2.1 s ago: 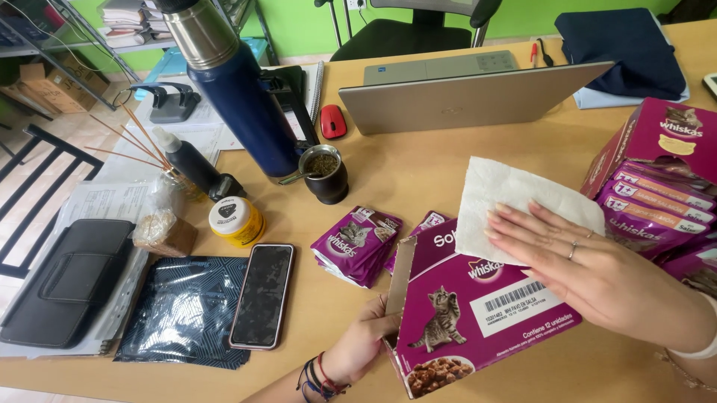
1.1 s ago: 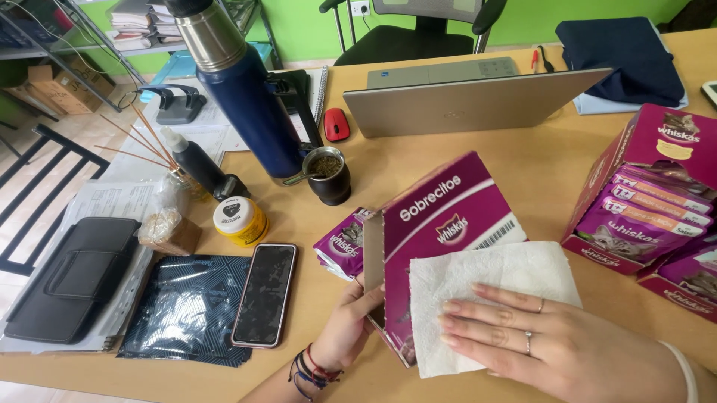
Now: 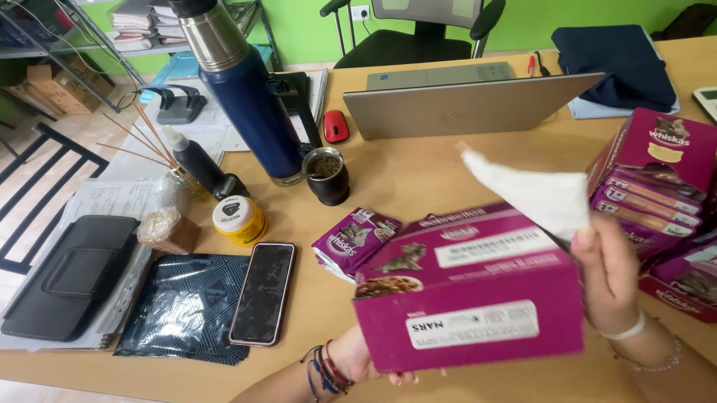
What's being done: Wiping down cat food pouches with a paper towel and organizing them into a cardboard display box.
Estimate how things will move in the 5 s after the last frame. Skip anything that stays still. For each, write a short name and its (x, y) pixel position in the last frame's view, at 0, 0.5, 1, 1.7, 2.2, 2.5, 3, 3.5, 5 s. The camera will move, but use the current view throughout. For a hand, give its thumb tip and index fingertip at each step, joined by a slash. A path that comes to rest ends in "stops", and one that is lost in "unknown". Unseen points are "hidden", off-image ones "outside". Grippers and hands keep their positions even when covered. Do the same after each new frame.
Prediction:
white paper towel: (536, 196) (493, 227) (601, 184) (499, 203) (479, 230) (473, 246) (499, 218) (514, 190) (473, 248)
magenta Whiskas cardboard display box: (468, 293) (464, 314) (466, 264) (460, 243) (492, 267) (492, 240) (439, 217) (447, 228) (454, 226)
left hand: (415, 380)/(443, 371) (426, 377)/(452, 362) (440, 304)/(460, 288) (437, 256)/(451, 250) (443, 266)/(444, 236) (440, 251)/(444, 221) (423, 249)/(443, 243) (428, 273)/(442, 259) (384, 268)/(390, 241)
right hand: (587, 239)/(570, 226) (558, 231)/(543, 253) (670, 194)/(656, 186) (493, 238)/(462, 203) (462, 345)/(427, 252) (453, 367)/(424, 270) (471, 332)/(450, 238) (512, 298)/(481, 206) (472, 389)/(428, 274)

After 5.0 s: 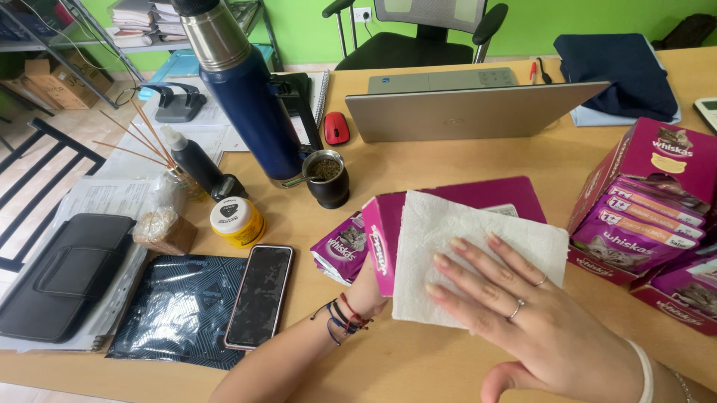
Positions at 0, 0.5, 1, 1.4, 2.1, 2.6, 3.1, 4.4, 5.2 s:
white paper towel: (476, 260) (506, 213) (517, 207) (486, 235) (506, 224) (507, 214) (479, 226) (520, 196) (486, 236)
magenta Whiskas cardboard display box: (454, 233) (434, 218) (465, 251) (472, 259) (478, 265) (489, 274) (487, 267) (469, 230) (492, 275)
left hand: (383, 274)/(389, 247) (382, 277)/(386, 247) (440, 276)/(434, 235) (445, 279)/(437, 236) (442, 271)/(452, 264) (454, 292)/(465, 274) (455, 294)/(465, 286) (438, 278)/(451, 259) (456, 298)/(466, 294)
right hand: outside/(430, 287) (515, 350)/(476, 235) (511, 334)/(479, 220) (466, 333)/(448, 257) (510, 252)/(476, 224) (504, 245)/(474, 211) (467, 281)/(434, 245) (527, 316)/(479, 216) (496, 375)/(438, 260)

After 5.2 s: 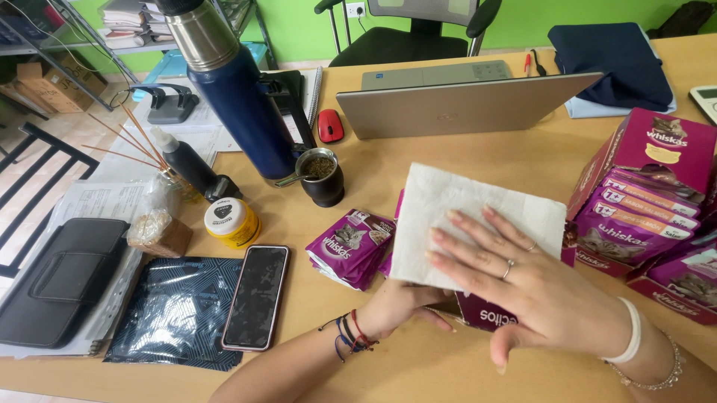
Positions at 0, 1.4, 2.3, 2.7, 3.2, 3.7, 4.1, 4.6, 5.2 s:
white paper towel: (477, 229) (507, 216) (469, 270) (495, 231) (525, 206) (537, 199) (571, 218) (491, 251) (483, 254)
magenta Whiskas cardboard display box: (487, 269) (476, 259) (467, 220) (449, 227) (470, 269) (489, 259) (492, 288) (470, 317) (458, 324)
left hand: (451, 293)/(461, 288) (447, 291)/(457, 271) (451, 291)/(458, 270) (434, 281)/(442, 267) (433, 284)/(443, 279) (440, 273)/(430, 277) (427, 290)/(392, 298) (416, 301)/(376, 296) (408, 299)/(372, 298)
right hand: (490, 369)/(429, 255) (511, 358)/(455, 239) outside/(421, 301) (494, 380)/(449, 255) (497, 346)/(479, 230) (569, 221)/(560, 191) (636, 242)/(594, 194) (562, 292)/(509, 258) (620, 398)/(505, 264)

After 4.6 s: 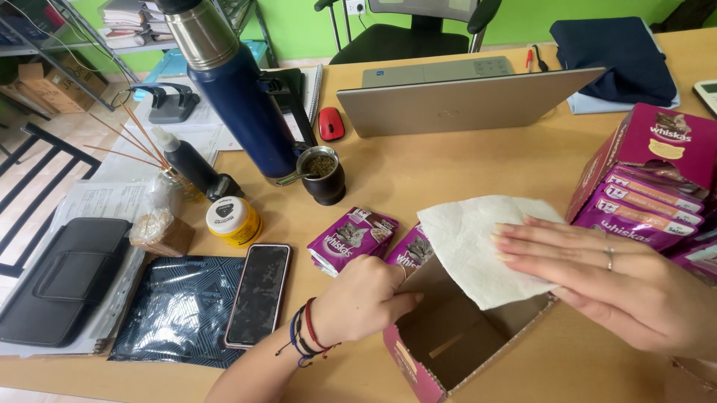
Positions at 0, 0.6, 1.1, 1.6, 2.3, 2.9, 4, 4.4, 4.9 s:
white paper towel: (491, 246) (483, 250) (491, 261) (492, 260) (487, 265) (522, 248) (534, 184) (556, 175) (534, 179)
magenta Whiskas cardboard display box: (470, 313) (458, 320) (465, 323) (461, 325) (475, 343) (457, 303) (527, 282) (526, 272) (499, 253)
left hand: (416, 297)/(376, 292) (408, 296)/(372, 294) (411, 302)/(378, 302) (408, 300)/(372, 299) (418, 321)/(386, 319) (409, 284)/(365, 286) (442, 282)/(476, 287) (427, 257)/(492, 276) (449, 295)/(494, 293)
right hand: (562, 287)/(508, 253) (619, 393)/(504, 260) (631, 401)/(509, 267) (630, 401)/(508, 268) (597, 398)/(490, 270) (610, 286)/(559, 251) (619, 220)/(572, 193) (634, 197)/(594, 179) (583, 230)/(557, 187)

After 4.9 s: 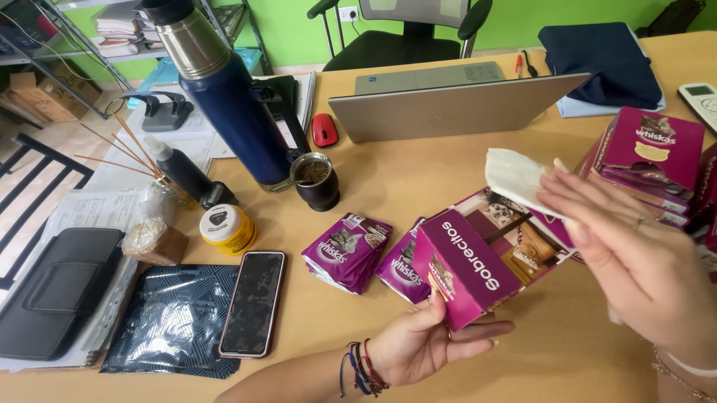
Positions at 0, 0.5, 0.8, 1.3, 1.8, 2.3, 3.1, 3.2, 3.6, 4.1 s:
white paper towel: (524, 182) (524, 188) (519, 214) (509, 247) (534, 215) (541, 204) (514, 249) (519, 240) (535, 216) (519, 264)
magenta Whiskas cardboard display box: (493, 255) (480, 265) (479, 262) (492, 250) (480, 256) (483, 255) (500, 244) (491, 246) (480, 254) (503, 237)
left hand: (444, 298)/(489, 295) (443, 299)/(476, 277) (445, 300)/(478, 288) (446, 299)/(470, 294) (443, 299)/(474, 279) (443, 299)/(475, 286) (447, 305)/(471, 280) (442, 295)/(473, 280) (440, 296)/(472, 285) (449, 302)/(468, 279)
right hand: (573, 232)/(546, 190) (538, 247)/(508, 200) (512, 274)/(478, 229) (493, 313)/(460, 268) (510, 302)/(488, 230) (554, 267)/(515, 212) (497, 308)/(467, 265) (505, 298)/(475, 254) (535, 281)/(494, 231) (516, 332)/(480, 284)

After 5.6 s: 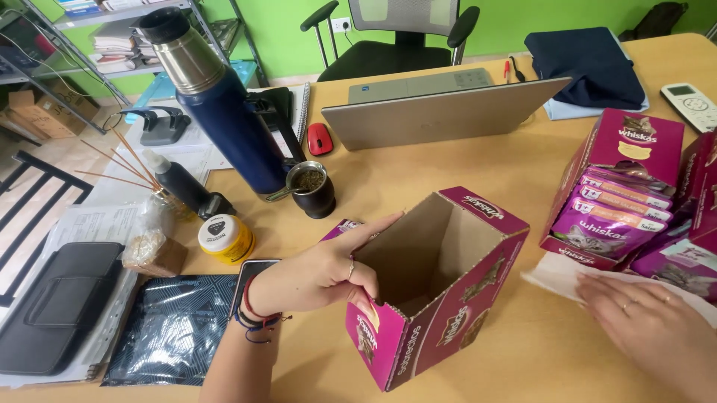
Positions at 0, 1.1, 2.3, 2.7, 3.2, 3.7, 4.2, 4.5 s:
white paper towel: (599, 285) (602, 314) stops
magenta Whiskas cardboard display box: (435, 285) (495, 259) (520, 218) (513, 225) (508, 241) (512, 259) (508, 259) (512, 243)
purple Whiskas cat food pouch: hidden hidden (431, 257) (430, 257) (409, 217) (468, 207) (495, 228) (496, 231)
left hand: (368, 291)/(369, 305) (451, 227)/(458, 249) (438, 296)/(428, 256) (438, 288)/(411, 229) (445, 258)/(392, 179) (515, 264)/(431, 129) (528, 290)/(471, 155) (524, 290)/(501, 179)
right hand: (597, 311)/(585, 286) (585, 315)/(554, 282) (512, 301)/(558, 289) (506, 304)/(531, 302) (504, 328)/(528, 282) (474, 327)/(500, 297) (464, 335)/(496, 314) (463, 337)/(483, 312)

